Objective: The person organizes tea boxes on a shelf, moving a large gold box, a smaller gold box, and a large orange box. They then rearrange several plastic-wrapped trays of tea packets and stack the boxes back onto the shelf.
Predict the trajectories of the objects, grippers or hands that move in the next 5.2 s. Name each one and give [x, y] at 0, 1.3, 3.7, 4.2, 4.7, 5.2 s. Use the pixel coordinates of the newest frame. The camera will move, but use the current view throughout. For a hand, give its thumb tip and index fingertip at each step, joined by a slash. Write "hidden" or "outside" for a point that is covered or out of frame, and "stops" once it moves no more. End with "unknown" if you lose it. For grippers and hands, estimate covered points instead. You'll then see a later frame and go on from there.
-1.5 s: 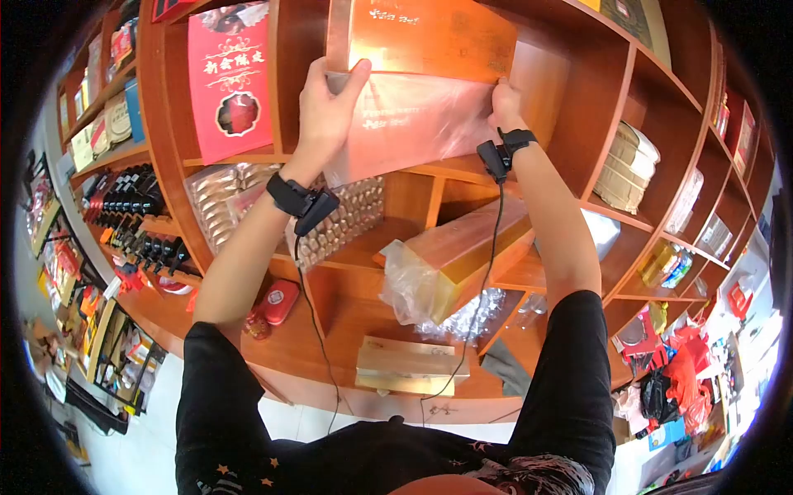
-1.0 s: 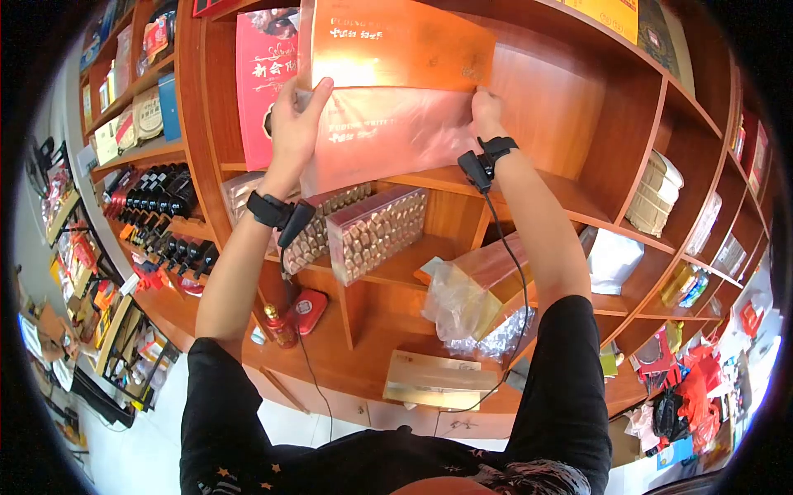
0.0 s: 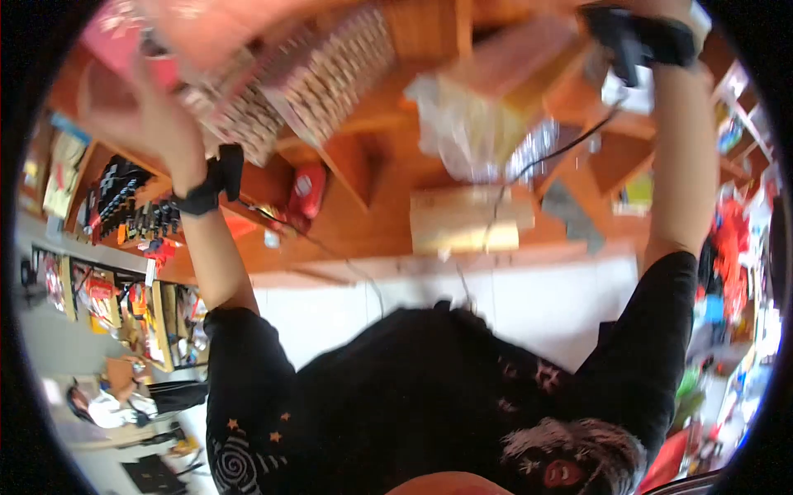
small thick gold box: [473, 208] [439, 86] hidden hidden hidden hidden
large flat gold box with calligraphy: [463, 235] [463, 235] hidden [505, 227] [601, 228] [322, 31]
left hand: [161, 53]/[132, 58] [288, 136]/[241, 92] unknown
right hand: [613, 19]/[598, 18] [638, 113]/[709, 78] unknown

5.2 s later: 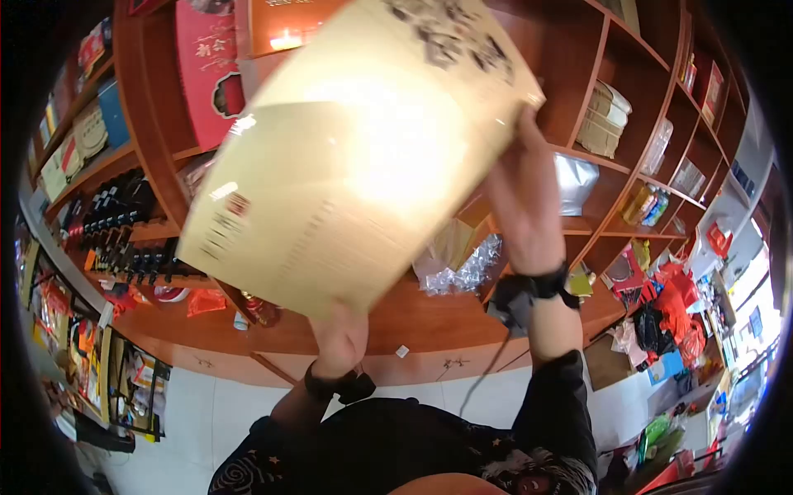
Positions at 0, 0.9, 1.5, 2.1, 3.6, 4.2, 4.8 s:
large flat gold box with calligraphy: [365, 155] [408, 67] [405, 67] [404, 75] [404, 75] hidden hidden
left hand: [324, 316]/[316, 258] [394, 107]/[375, 99] [400, 106]/[371, 93] [366, 225]/[355, 208] [267, 259]/[254, 247] [336, 370]/[336, 374] [337, 323]/[342, 328]
right hand: [526, 105]/[489, 85] [489, 127]/[451, 127] [478, 122]/[441, 122] [445, 340]/[415, 336] [374, 355]/[367, 361] [399, 345]/[390, 350] [390, 323]/[383, 328]

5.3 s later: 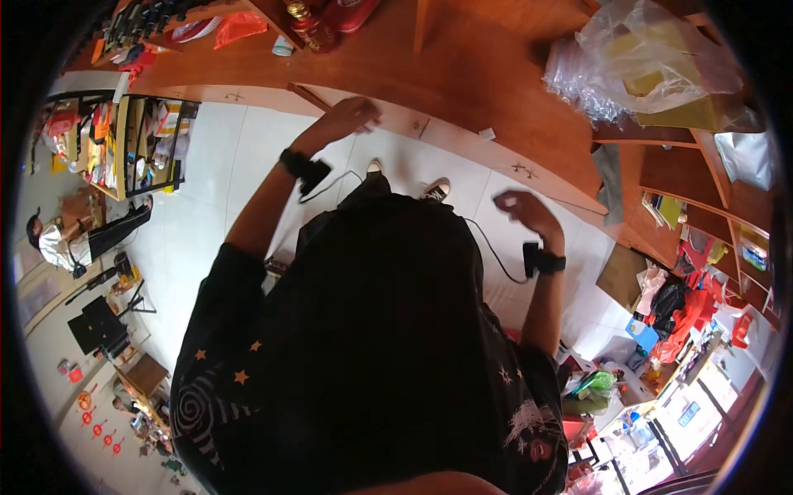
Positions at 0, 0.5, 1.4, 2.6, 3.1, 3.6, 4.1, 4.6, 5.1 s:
left hand: [378, 111]/[378, 116] [314, 24]/[341, 23] outside [312, 95]/[329, 98] [347, 90]/[361, 94] [410, 93]/[417, 96] [466, 101]/[471, 108] [438, 114]/[445, 121] [456, 115]/[462, 119]
right hand: [501, 206]/[494, 202] [459, 164]/[449, 146] [350, 181]/[342, 170] [465, 216]/[461, 213] [477, 236]/[472, 232] [493, 243]/[495, 238] [629, 147]/[606, 123] [669, 136]/[651, 110] [685, 144]/[667, 120]

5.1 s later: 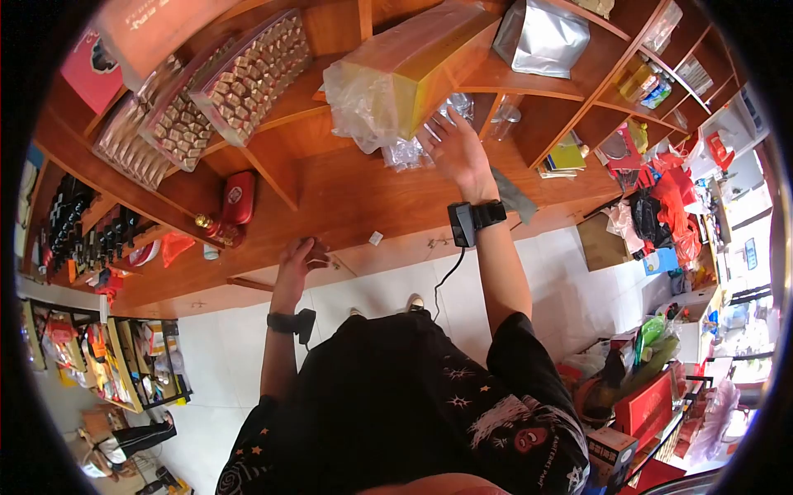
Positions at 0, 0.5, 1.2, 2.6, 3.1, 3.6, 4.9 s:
long orange and yellow box: [444, 74] [445, 79] [442, 80] [448, 82] [449, 144] [431, 131] [385, 215]
left hand: [307, 241]/[316, 241] [324, 232]/[331, 233] [318, 232]/[326, 233] [317, 232]/[325, 229] [404, 213]/[405, 174] [410, 196]/[392, 176] [375, 237]/[363, 212]
right hand: [451, 109]/[431, 111] [444, 129]/[421, 126] [449, 117]/[419, 119] [463, 92]/[430, 88] [466, 185]/[439, 178] [457, 228]/[440, 225] [401, 272]/[391, 257]

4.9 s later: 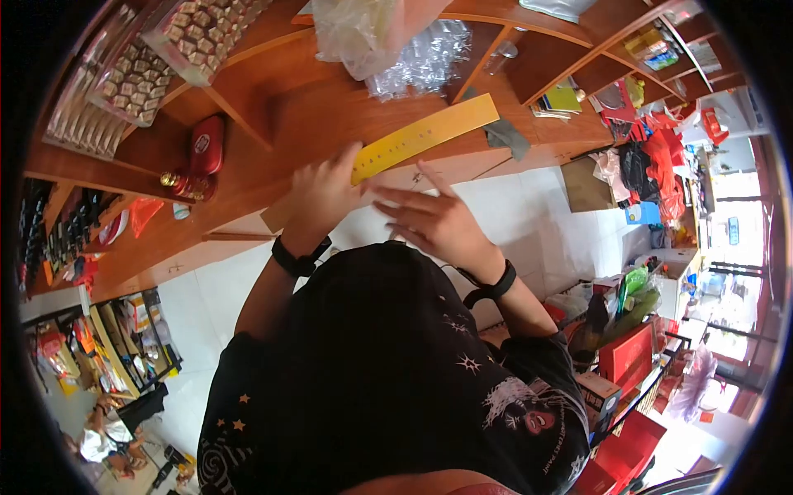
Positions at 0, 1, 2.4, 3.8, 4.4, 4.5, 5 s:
long orange and yellow box: [390, 151] [359, 225] [339, 142] stops
plastic-wrapped orange and yellow box: [384, 27] [384, 27] [384, 27] outside [422, 2] outside [441, 15]
left hand: [370, 176]/[356, 147] [346, 237]/[341, 219] [303, 162]/[295, 137] [375, 62]/[355, 49] [381, 70]/[361, 53] [386, 62]/[362, 44] [390, 75]/[374, 54]
right hand: [406, 216]/[395, 199] [380, 227]/[374, 210] [359, 141]/[359, 122] outside outside outside outside

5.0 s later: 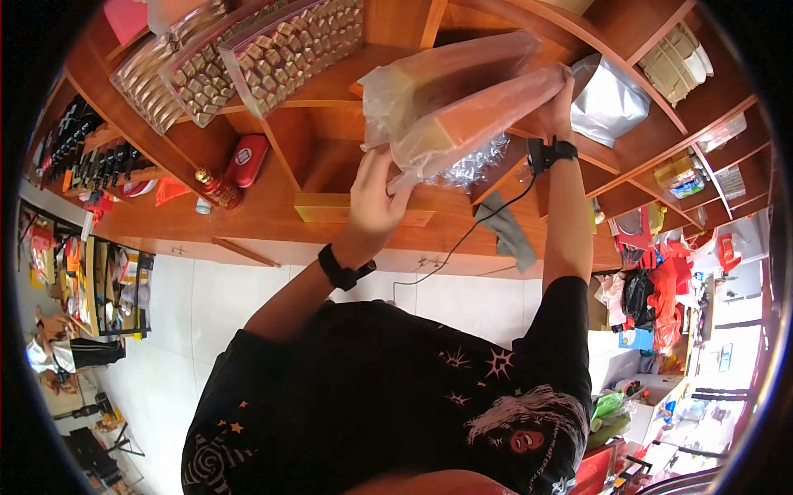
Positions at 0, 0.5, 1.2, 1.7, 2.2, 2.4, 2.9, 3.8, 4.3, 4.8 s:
plastic-wrapped orange and yellow box: [477, 124] [438, 166] [374, 249] [362, 239] [363, 229] [361, 226] stops
plastic-wrapped orange and yellow box: [446, 74] [446, 74] [446, 74] [446, 74] [446, 74] [446, 74] [446, 74] [447, 77] [369, 202] [352, 260]
left hand: [410, 176]/[402, 153] [344, 224]/[335, 186] [313, 253]/[305, 227] [299, 246]/[294, 229] [295, 233]/[291, 226] [296, 233]/[292, 226] [281, 192]/[274, 176] [411, 111]/[395, 86] [274, 203]/[272, 186] [280, 258]/[285, 255]
right hand: [566, 71]/[550, 63] [586, 137]/[564, 123] [457, 250]/[451, 244] [426, 222]/[443, 215] [415, 222]/[430, 215] [419, 223]/[430, 215] [466, 229]/[472, 225] [487, 290]/[482, 285] [489, 226]/[479, 206] [425, 268]/[431, 260]

